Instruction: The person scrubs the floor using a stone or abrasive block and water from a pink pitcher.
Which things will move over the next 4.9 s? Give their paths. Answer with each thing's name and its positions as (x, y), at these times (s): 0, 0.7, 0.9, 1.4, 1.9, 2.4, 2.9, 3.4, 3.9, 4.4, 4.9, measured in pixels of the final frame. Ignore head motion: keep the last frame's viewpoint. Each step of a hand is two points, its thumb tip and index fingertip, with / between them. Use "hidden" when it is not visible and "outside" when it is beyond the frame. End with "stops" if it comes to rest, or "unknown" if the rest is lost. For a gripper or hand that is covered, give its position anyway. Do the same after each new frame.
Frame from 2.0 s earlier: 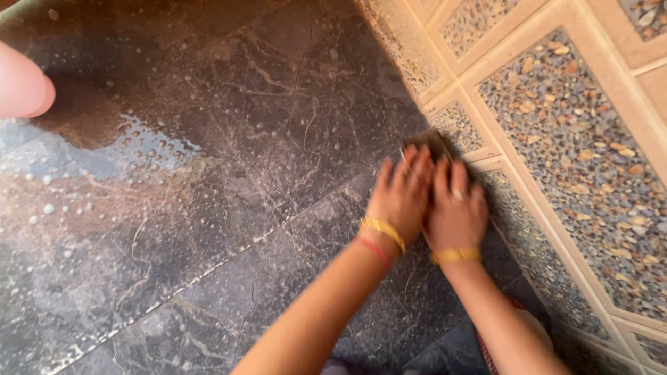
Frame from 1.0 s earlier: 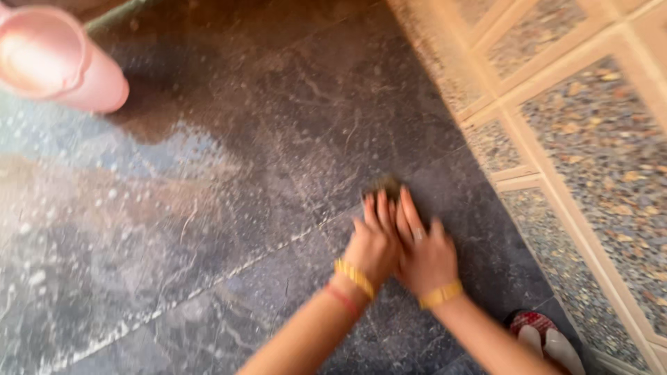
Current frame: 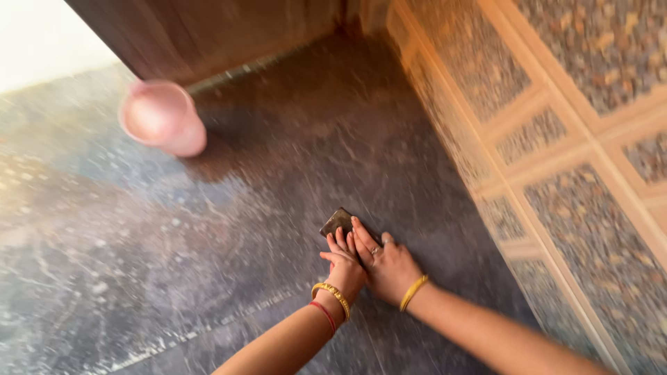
dark scrubbing block: (339, 224) (369, 68) (399, 59) (258, 295) (260, 331) (263, 371) hidden hidden hidden hidden outside
left hand: (347, 261)/(353, 237) (346, 136)/(344, 111) (343, 175)/(341, 146) (306, 286)/(292, 266) (185, 285)/(155, 272) (304, 332)/(276, 318) (168, 295)/(137, 286) (248, 361)/(216, 342) (223, 352)/(185, 340) outside (281, 361)/(251, 342)
right hand: (366, 268)/(357, 229) (369, 94)/(384, 57) (387, 82)/(407, 50) (307, 310)/(294, 292) (192, 313)/(165, 304) (309, 362)/(280, 351) (169, 343)/(127, 329) outside outside outside outside

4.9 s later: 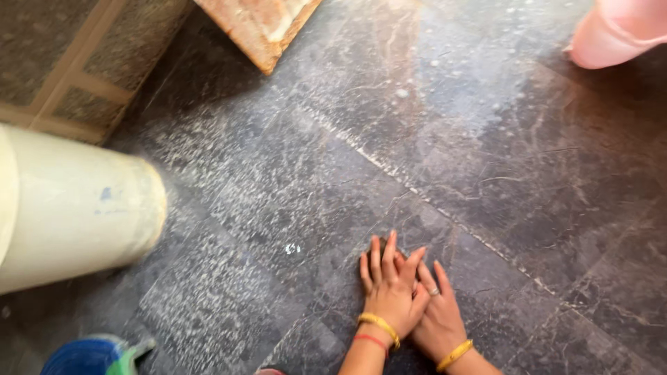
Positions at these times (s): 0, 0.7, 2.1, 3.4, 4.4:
dark scrubbing block: (384, 253) hidden hidden hidden (492, 181)
left hand: (418, 278)/(417, 243) (376, 149)/(377, 123) (310, 188)/(305, 163) (343, 247)/(330, 208) (498, 164)/(488, 134)
right hand: (395, 301)/(387, 266) (350, 170)/(346, 144) (312, 222)/(309, 193) (328, 268)/(310, 239) (483, 212)/(512, 144)

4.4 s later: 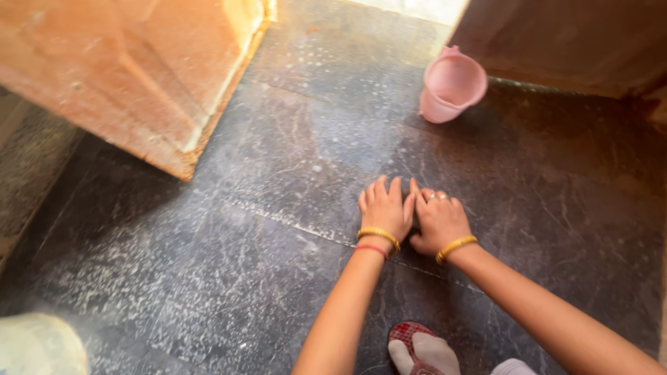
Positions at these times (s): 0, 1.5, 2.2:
dark scrubbing block: (413, 211) hidden (332, 202)
pink plastic pitcher: (452, 85) (427, 112) (275, 162)
left hand: (412, 198)/(397, 179) (421, 129)/(416, 122) (304, 178)/(300, 143)
right hand: (417, 236)/(416, 182) (436, 189)/(434, 119) (329, 229)/(343, 192)

